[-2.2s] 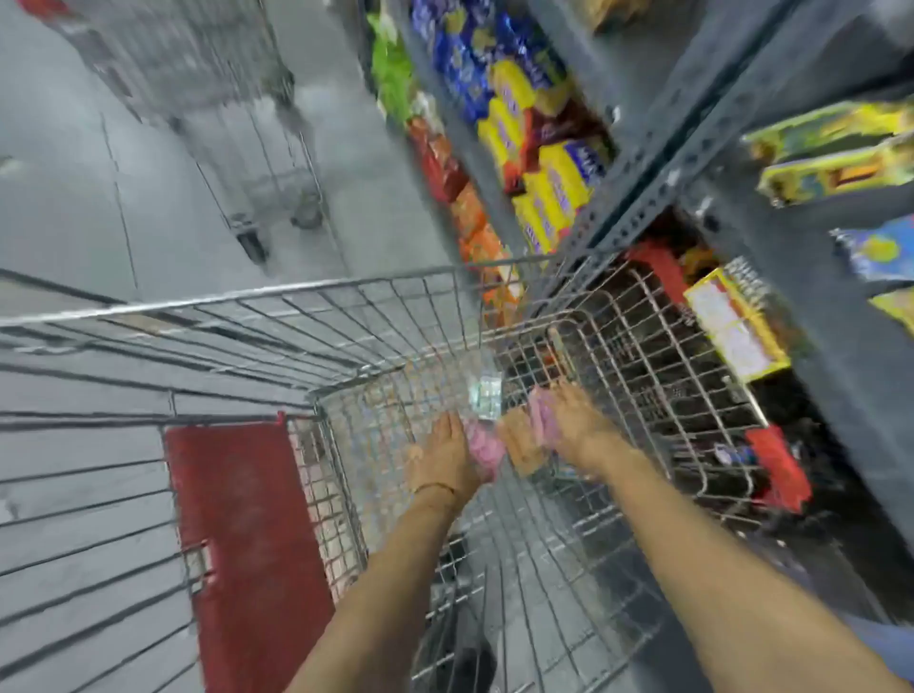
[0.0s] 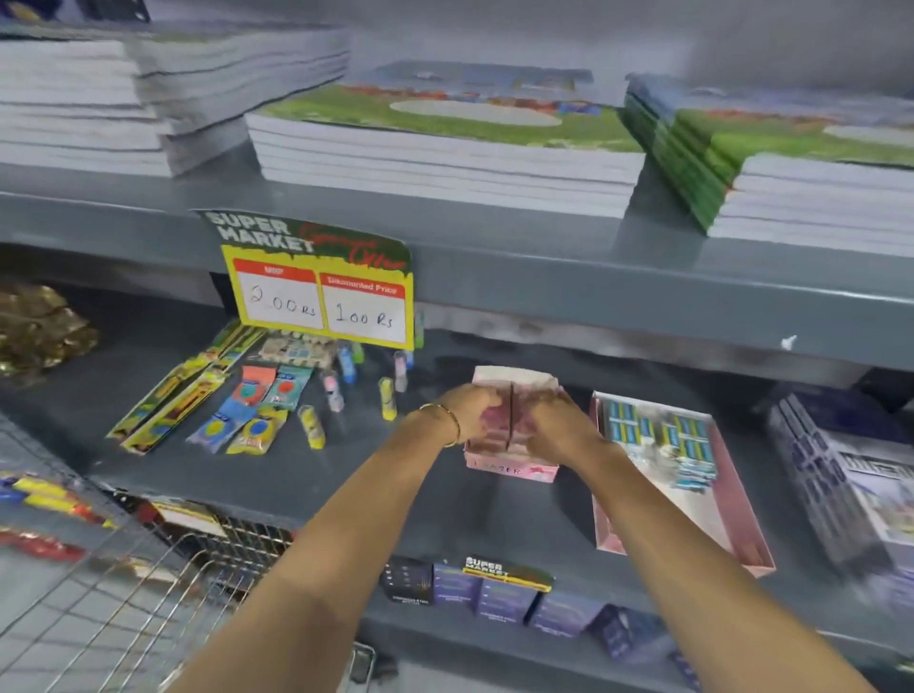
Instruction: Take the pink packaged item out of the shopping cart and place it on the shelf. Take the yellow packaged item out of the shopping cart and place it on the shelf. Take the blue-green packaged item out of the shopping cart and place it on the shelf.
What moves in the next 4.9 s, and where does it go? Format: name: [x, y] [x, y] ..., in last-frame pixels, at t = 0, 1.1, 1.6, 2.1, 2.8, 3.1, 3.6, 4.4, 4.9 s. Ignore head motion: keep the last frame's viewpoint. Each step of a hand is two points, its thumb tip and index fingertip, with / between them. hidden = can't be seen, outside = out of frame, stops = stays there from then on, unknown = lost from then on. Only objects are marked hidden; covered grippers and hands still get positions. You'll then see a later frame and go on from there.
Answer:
pink packet: [496, 414] hidden hidden [443, 429] hidden hidden hidden hidden hidden
pink packet: [526, 414] hidden hidden [481, 433] hidden hidden hidden hidden hidden
yellow packet: outside outside outside [120, 625] [493, 407] [493, 401] stops
yellow packet: hidden hidden outside [221, 561] [532, 410] [531, 404] hidden hidden hidden
blue-green packet: hidden hidden hidden outside outside outside outside outside [225, 682]
left hand: [490, 411]/[505, 395] outside outside [190, 649]/[149, 551] [490, 441]/[500, 379] [488, 430]/[480, 365] [188, 630]/[127, 590] outside outside
right hand: [530, 431]/[521, 412] outside outside [235, 607]/[217, 508] [534, 449]/[529, 389] [535, 446]/[531, 370] [200, 619]/[169, 582] [259, 685]/[218, 661] [238, 690]/[215, 646]

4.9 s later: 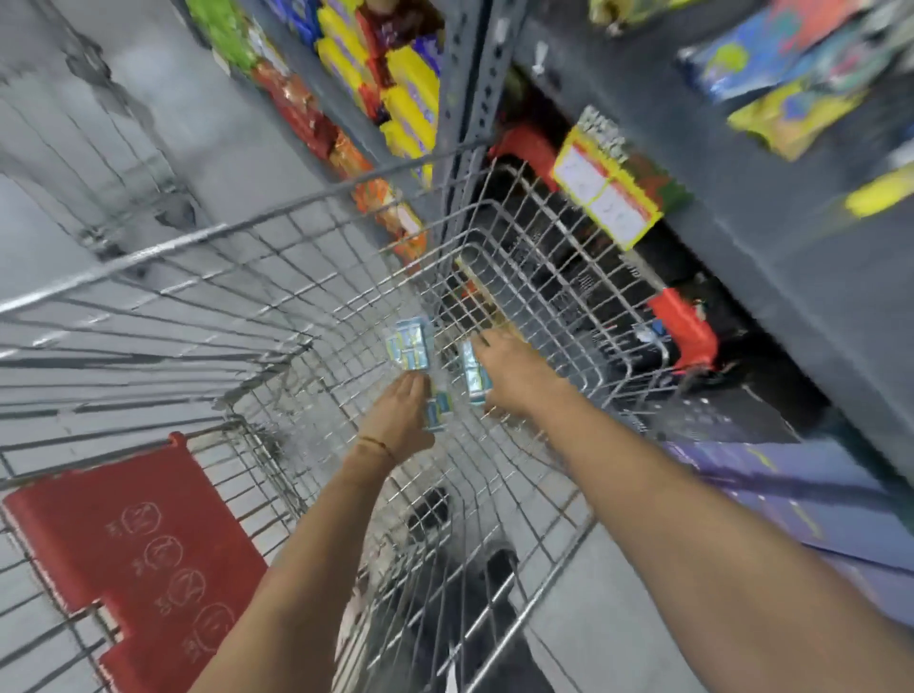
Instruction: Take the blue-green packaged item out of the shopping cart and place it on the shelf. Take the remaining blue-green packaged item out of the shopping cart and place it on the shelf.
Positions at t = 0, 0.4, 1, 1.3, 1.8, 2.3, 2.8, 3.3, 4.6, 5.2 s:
blue-green packet: [436, 412] [648, 323] outside outside outside hidden hidden hidden hidden hidden
blue-green packet: [474, 372] [727, 351] outside outside outside hidden hidden hidden hidden hidden
blue-green packet: [410, 344] [410, 344] [410, 344] [410, 344] [410, 344] [410, 344] [410, 344] [421, 346] outside outside
blue-green packet: [509, 371] [509, 371] [509, 371] [509, 371] [509, 371] [509, 371] [509, 371] [494, 367] outside outside
left hand: [427, 431]/[428, 384] [650, 381]/[672, 246] outside outside outside [667, 340]/[675, 251] [415, 388]/[399, 311] [411, 370]/[413, 315] outside outside
right hand: [488, 390]/[477, 335] [744, 399]/[764, 273] outside outside outside [823, 344]/[820, 276] [501, 372]/[500, 326] [501, 383]/[500, 336] outside outside

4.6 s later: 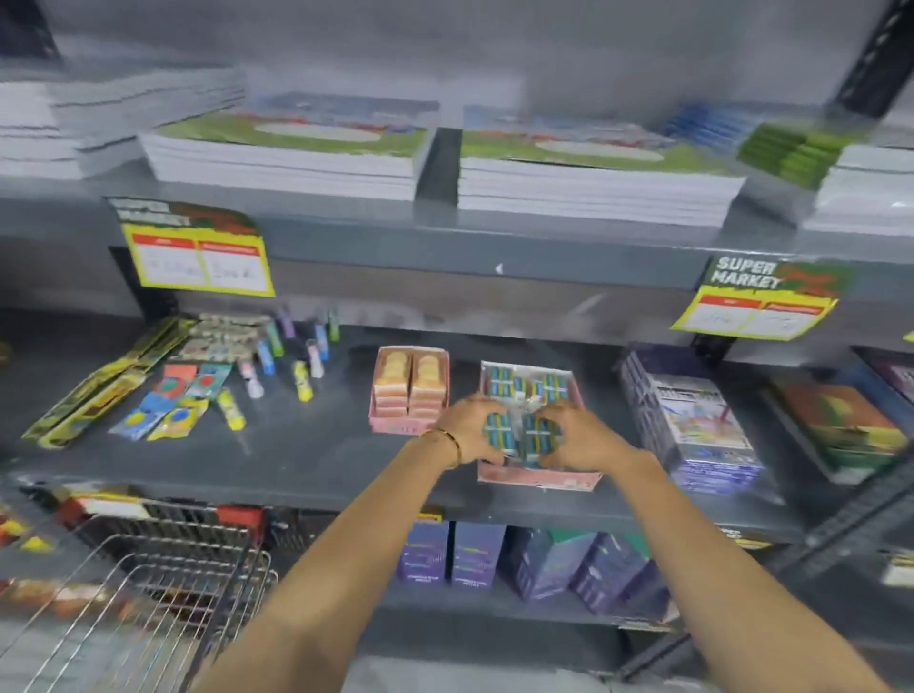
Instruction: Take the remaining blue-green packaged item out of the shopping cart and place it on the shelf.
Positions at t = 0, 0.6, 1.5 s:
blue-green packet: [498, 433] [515, 444] [513, 435]
left hand: [504, 462]/[504, 409] [502, 448]/[507, 434] [382, 391]/[396, 376]
right hand: [538, 464]/[533, 418] [557, 461]/[546, 439] [446, 396]/[435, 389]

